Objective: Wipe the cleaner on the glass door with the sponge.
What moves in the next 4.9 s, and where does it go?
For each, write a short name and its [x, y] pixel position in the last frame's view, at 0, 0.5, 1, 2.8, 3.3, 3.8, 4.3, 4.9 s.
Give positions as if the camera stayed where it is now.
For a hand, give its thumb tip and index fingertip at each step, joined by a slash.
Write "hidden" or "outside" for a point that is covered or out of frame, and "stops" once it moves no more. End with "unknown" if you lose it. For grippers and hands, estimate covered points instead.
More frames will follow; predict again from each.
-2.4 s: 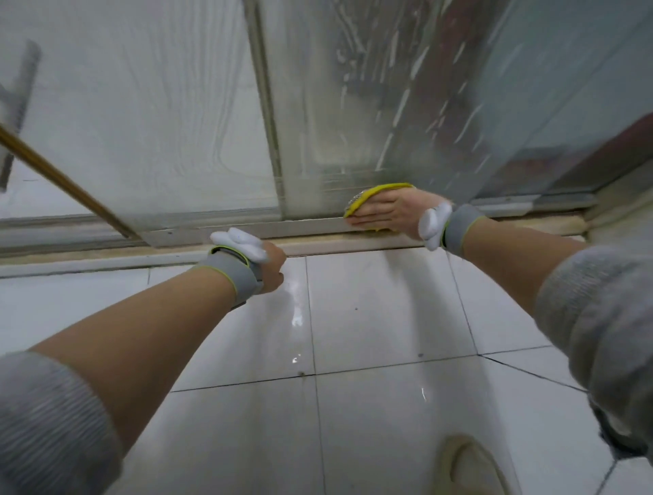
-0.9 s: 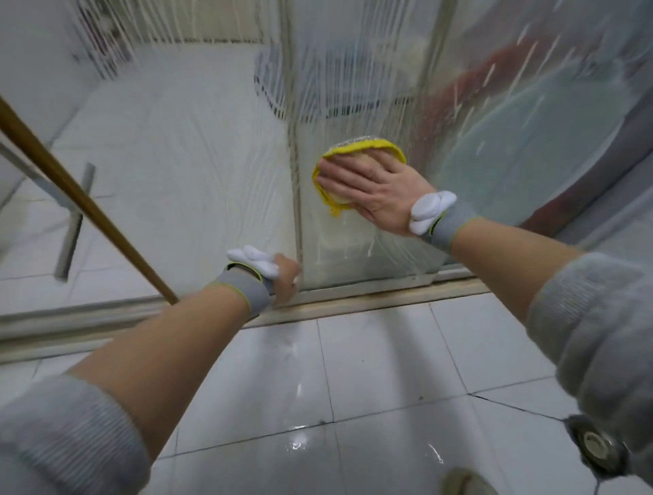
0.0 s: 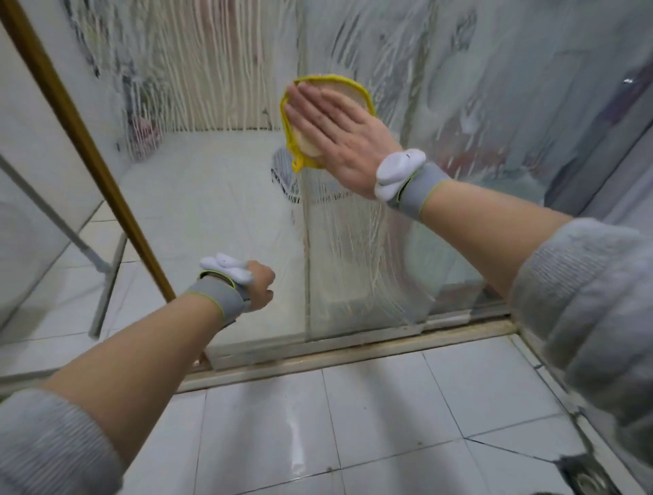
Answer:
round yellow-edged sponge: [326, 119] [309, 189] hidden hidden [479, 98] [490, 135] [441, 262] [432, 252]
left hand: [271, 287]/[263, 279] [275, 324]/[268, 317] [252, 360]/[246, 356] [354, 351]/[348, 348] [411, 205]/[409, 205] [460, 118]/[502, 91] [432, 226]/[464, 214] [418, 225]/[442, 206]
right hand: [318, 131]/[294, 98] [288, 206]/[280, 171] unknown

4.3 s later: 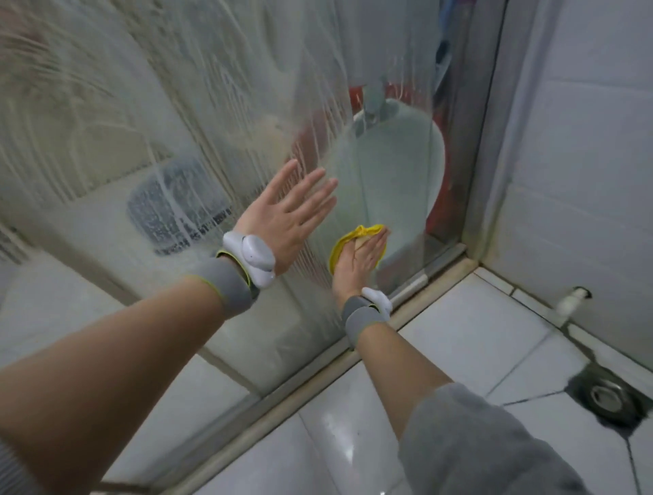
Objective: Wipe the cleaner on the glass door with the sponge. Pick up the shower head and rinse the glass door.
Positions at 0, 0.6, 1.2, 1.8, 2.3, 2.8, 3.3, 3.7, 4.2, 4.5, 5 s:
round yellow-edged sponge: [357, 248] [340, 242] [60, 113] [263, 334] [281, 390] [128, 287] hidden hidden hidden hidden hidden
left hand: [309, 225]/[342, 191] [283, 238]/[306, 197] [169, 346]/[187, 308] [216, 447]/[214, 430] [219, 460]/[218, 439] [56, 385]/[99, 344] unknown
right hand: [353, 235]/[383, 229] [343, 227]/[375, 229] [80, 183]/outside [275, 359]/[262, 360] [304, 386]/[296, 384] [192, 331]/[229, 330] unknown

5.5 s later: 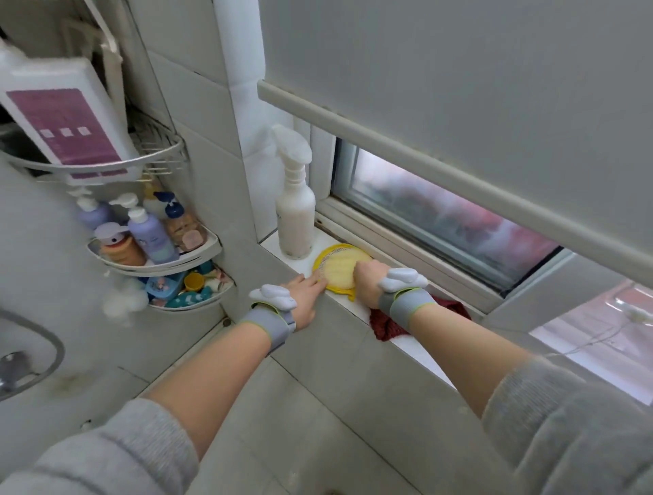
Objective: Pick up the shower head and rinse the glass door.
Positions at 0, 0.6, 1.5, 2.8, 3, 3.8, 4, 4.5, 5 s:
round yellow-edged sponge: [342, 268] [328, 275] hidden hidden hidden hidden hidden hidden hidden
chrome handheld shower head: hidden hidden hidden hidden hidden hidden outside outside [49, 360]
left hand: [309, 306]/[326, 278] outside unknown
right hand: [366, 289]/[364, 292] [116, 373]/[133, 374] unknown

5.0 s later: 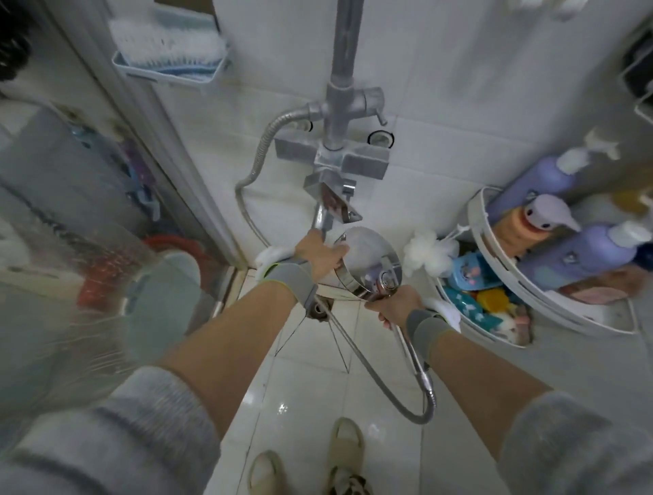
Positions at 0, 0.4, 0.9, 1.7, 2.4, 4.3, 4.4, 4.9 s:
chrome handheld shower head: [368, 265] [402, 255] [379, 256] [391, 256] [323, 291] [260, 267] [261, 263] [263, 235]
left hand: [346, 244]/[329, 242] [362, 209]/[353, 213] [346, 216]/[331, 216] [335, 237]/[333, 213] [331, 312]/[329, 326] [264, 261]/[256, 289] [266, 256]/[257, 284] [266, 224]/[260, 259]
right hand: [368, 304]/[378, 305] [382, 289]/[390, 294] [361, 291]/[371, 296] [372, 291]/[381, 304] [318, 335]/[321, 337] [342, 178]/[346, 197] [348, 185]/[348, 206] [385, 101]/[375, 119]

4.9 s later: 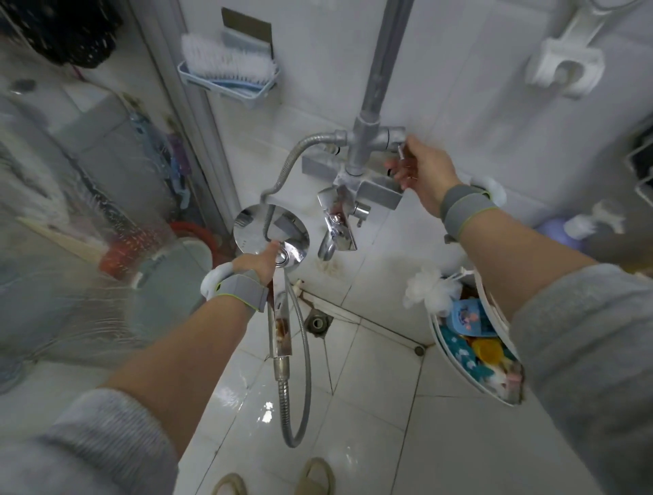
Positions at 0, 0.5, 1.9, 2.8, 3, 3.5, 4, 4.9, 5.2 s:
chrome handheld shower head: [272, 239] [277, 236] [225, 242] hidden hidden hidden hidden hidden hidden
chrome shower diverter knob: [397, 140] [396, 138] [394, 154] [394, 154] hidden hidden hidden hidden hidden
left hand: [278, 230]/[267, 261] [284, 234]/[269, 258] [229, 267]/[226, 275] unknown
right hand: [408, 139]/[396, 153] [393, 159]/[385, 144] [218, 301]/[221, 308] unknown

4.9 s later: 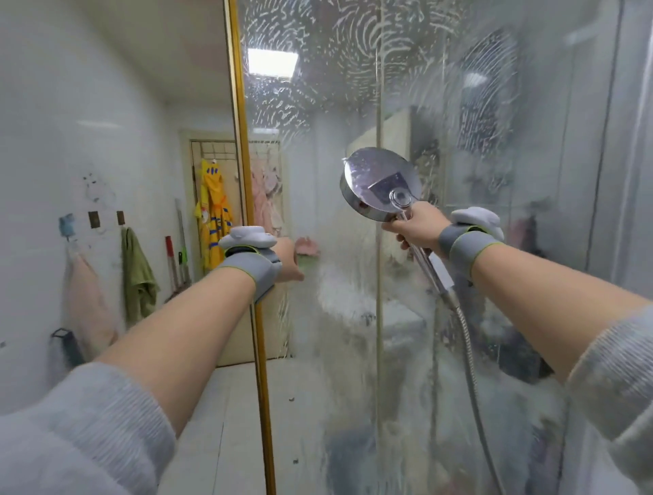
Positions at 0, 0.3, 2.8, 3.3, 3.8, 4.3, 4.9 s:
chrome handheld shower head: [382, 186] [383, 71] outside outside outside [365, 146] [310, 319]
left hand: [302, 272]/[286, 271] [299, 197]/[283, 199] [396, 84]/[374, 80] [393, 94]/[374, 88] [417, 147]/[397, 150] [315, 264]/[296, 268] [279, 366]/[258, 359]
right hand: [384, 225]/[391, 231] [381, 124]/[390, 134] outside outside outside [391, 185]/[403, 181] [334, 352]/[347, 346]

